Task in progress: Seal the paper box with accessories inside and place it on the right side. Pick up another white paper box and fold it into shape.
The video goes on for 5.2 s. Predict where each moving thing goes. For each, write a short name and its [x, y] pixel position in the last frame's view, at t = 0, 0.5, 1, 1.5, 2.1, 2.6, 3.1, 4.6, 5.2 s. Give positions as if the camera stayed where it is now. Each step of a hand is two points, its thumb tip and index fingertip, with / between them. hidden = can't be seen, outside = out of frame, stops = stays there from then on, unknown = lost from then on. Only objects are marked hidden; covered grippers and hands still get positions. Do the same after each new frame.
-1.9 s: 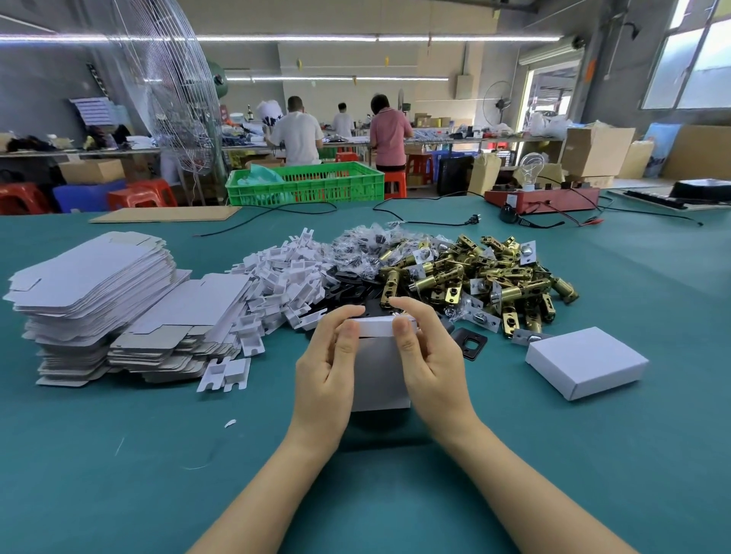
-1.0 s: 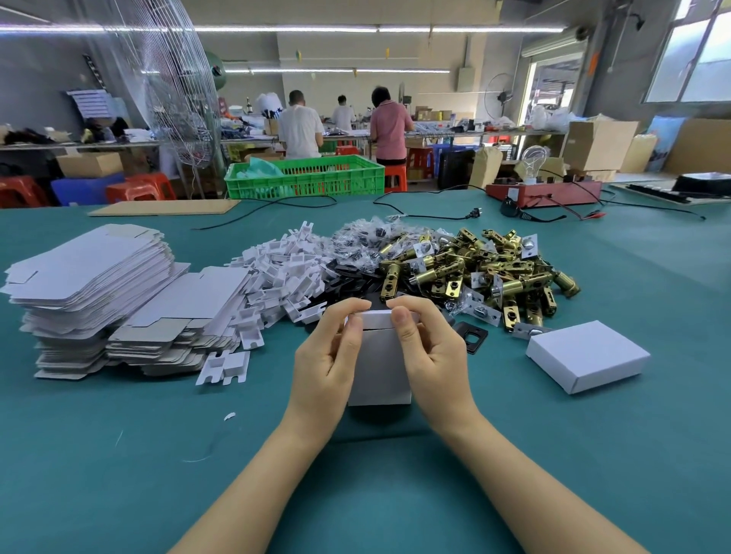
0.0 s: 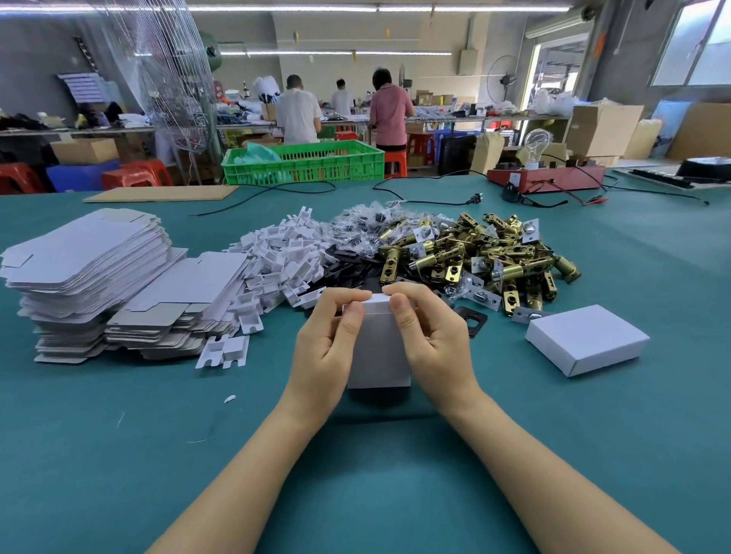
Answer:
white paper box: [378, 342] [379, 342] [380, 338] [390, 335] [639, 349] [643, 389] [633, 382] [643, 383] [643, 383]
white folding paper box: [183, 287] [183, 287] [183, 287] [183, 287] [183, 287] [183, 287] [183, 287] [188, 279] [341, 239]
left hand: [359, 302]/[373, 298] [367, 312]/[379, 304] [378, 322]/[373, 289] [349, 313]/[359, 317] [356, 330]/[367, 343] [356, 334]/[368, 344] [358, 336]/[370, 346] [218, 294]/[199, 301] [297, 270]/[306, 286]
right hand: [395, 298]/[381, 294] [401, 298]/[391, 290] [379, 318]/[380, 289] [405, 299]/[417, 304] [672, 326]/[666, 327] [685, 382]/[698, 405] [685, 378]/[714, 388] [459, 327]/[448, 333] [444, 310]/[436, 332]

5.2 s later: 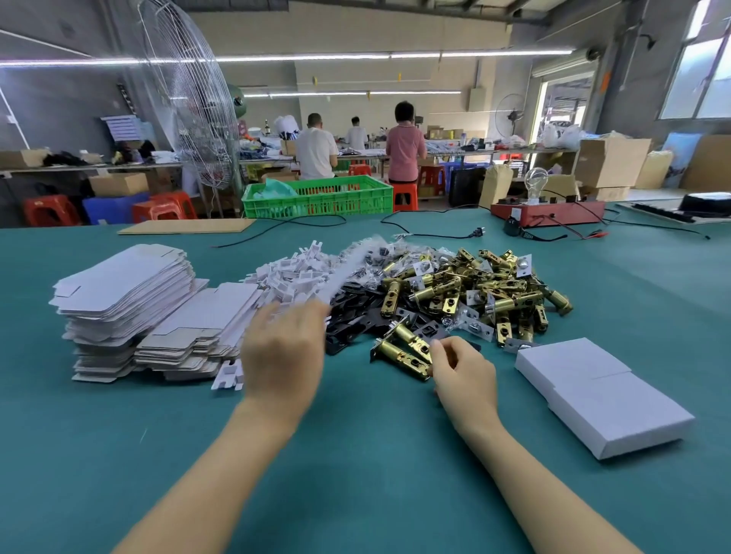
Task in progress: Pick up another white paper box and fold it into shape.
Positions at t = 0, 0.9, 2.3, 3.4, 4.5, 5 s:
white folding paper box: [337, 280] [393, 341] [386, 324] [366, 333] [395, 368] [386, 382]
left hand: [302, 303]/[310, 317] [364, 385]/[359, 343] [371, 376]/[364, 342] [362, 359]/[360, 347] [384, 379]/[385, 371] [372, 361]/[378, 367]
right hand: [435, 340]/[427, 361] [408, 343]/[402, 332] [406, 385]/[409, 320] [384, 352]/[374, 338] [405, 337]/[395, 349] [391, 345]/[384, 351]

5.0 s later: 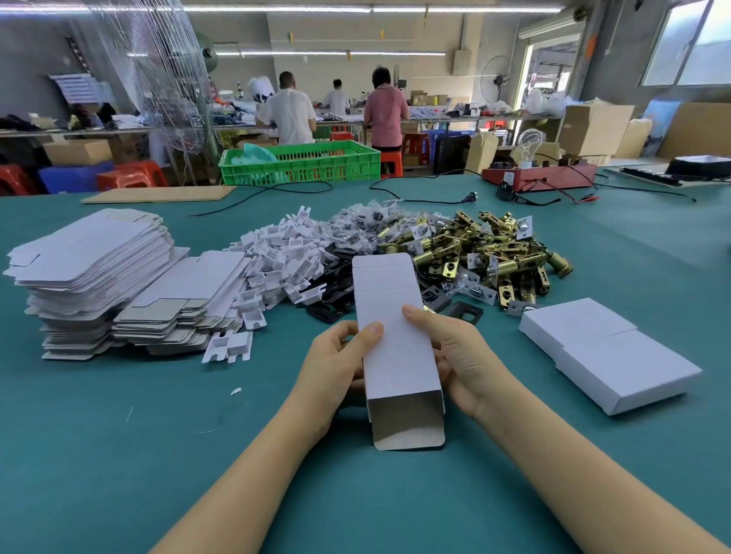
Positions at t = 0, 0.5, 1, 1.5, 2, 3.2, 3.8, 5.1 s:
white folding paper box: [396, 347] [399, 361] [396, 367] [411, 332] [393, 287] [414, 301] [415, 317] [413, 327]
left hand: [378, 327]/[384, 333] [384, 317]/[383, 338] [370, 316]/[376, 341] [405, 345]/[402, 340] [385, 323]/[376, 306] [399, 327]/[367, 278] [399, 326]/[378, 254] [400, 320]/[388, 275]
right hand: [401, 308]/[390, 316] [407, 307]/[404, 326] [401, 311]/[393, 329] [433, 286]/[418, 301] [402, 299]/[404, 280] [411, 291]/[433, 239] [407, 298]/[455, 242] [435, 286]/[435, 266]

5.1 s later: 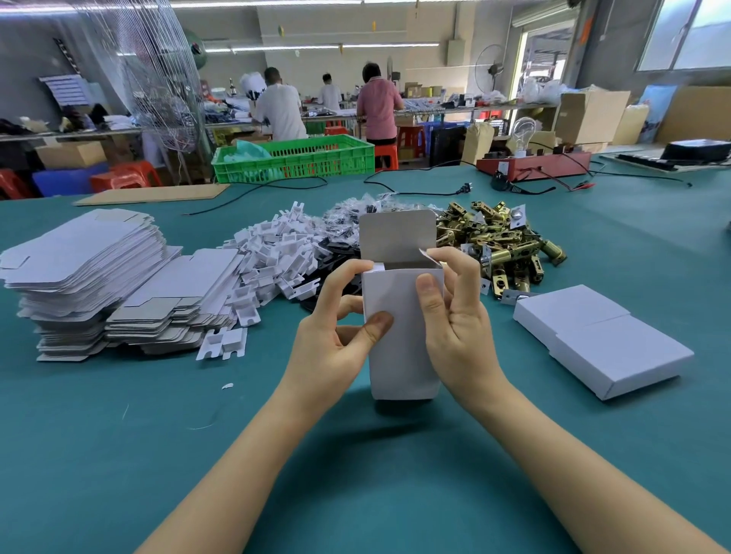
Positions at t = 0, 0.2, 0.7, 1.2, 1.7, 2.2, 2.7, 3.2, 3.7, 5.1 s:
white folding paper box: [402, 318] [403, 319] [409, 322] [410, 327] [409, 330] [408, 335] [411, 334] [408, 336] stops
left hand: [390, 311]/[376, 266] [391, 313]/[379, 265] [394, 312]/[384, 265] [398, 315]/[384, 262] [401, 313]/[381, 258] [398, 317]/[381, 262] [399, 321]/[382, 261] [396, 319]/[389, 268] [397, 314]/[389, 268] [383, 259]/[397, 251]
right hand: [423, 275]/[424, 256] [437, 261]/[428, 268] [434, 257]/[441, 225] [441, 257]/[430, 255] [430, 261]/[426, 261] [422, 265]/[418, 255] [436, 262]/[427, 253] [432, 265]/[421, 254] [433, 266]/[421, 259] [427, 269]/[419, 259]

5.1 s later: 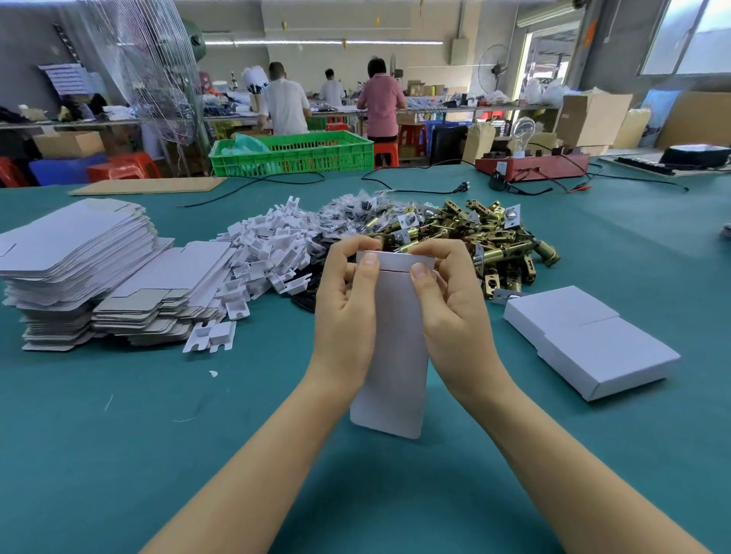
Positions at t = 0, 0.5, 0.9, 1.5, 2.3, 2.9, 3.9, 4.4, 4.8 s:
white folding paper box: [395, 337] [393, 343] [395, 344] [401, 346] [401, 346] [402, 349] [405, 352] [406, 352] [403, 357]
left hand: [370, 254]/[385, 247] [368, 265]/[382, 264] [373, 268]/[384, 268] [384, 268]/[388, 273] [380, 264]/[385, 275] [380, 269]/[387, 278] [400, 289]/[402, 277] [400, 293]/[388, 276] [397, 293]/[385, 285]
right hand: [414, 265]/[406, 255] [415, 267]/[402, 259] [418, 269]/[403, 261] [422, 257]/[411, 256] [430, 254]/[425, 263] [430, 261]/[423, 259] [439, 274]/[421, 271] [422, 259]/[413, 270] [415, 259]/[416, 291]

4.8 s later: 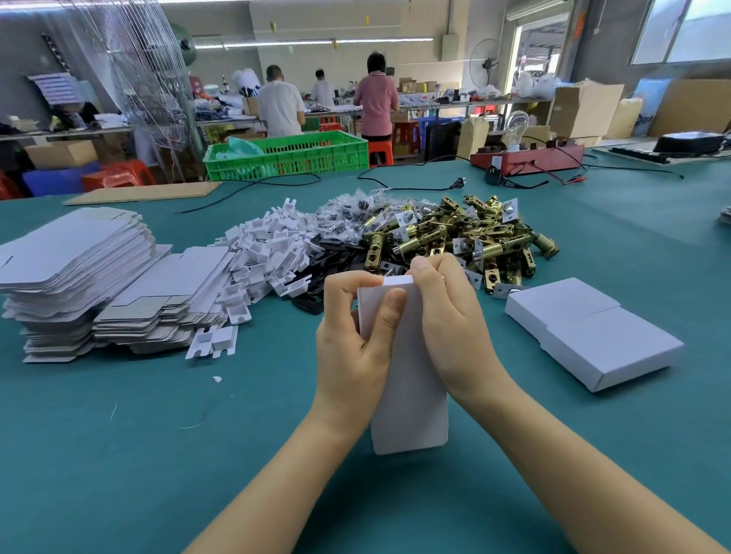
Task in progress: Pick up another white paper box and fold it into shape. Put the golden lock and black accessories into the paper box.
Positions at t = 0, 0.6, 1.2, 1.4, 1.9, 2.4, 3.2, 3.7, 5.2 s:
white folding paper box: [408, 355] [394, 337] [361, 286] [427, 303] [394, 304] [355, 303] [337, 298] [346, 299] [353, 299]
black plate with a hole: hidden hidden [457, 295] [457, 295] [457, 295] [457, 295] [457, 295] hidden [434, 303]
left hand: [399, 291]/[387, 284] [368, 268]/[365, 263] [312, 265]/[293, 254] [432, 321]/[415, 281] [387, 324]/[374, 294] [367, 301]/[345, 287] [348, 303]/[331, 293] [369, 319]/[350, 286] [370, 323]/[356, 292]
right hand: [416, 257]/[418, 289] [412, 254]/[407, 275] [421, 267]/[401, 304] [448, 251]/[405, 283] [398, 291]/[398, 285] [393, 295]/[382, 285] [427, 305]/[422, 297] [445, 281]/[433, 278] [438, 295]/[429, 292]

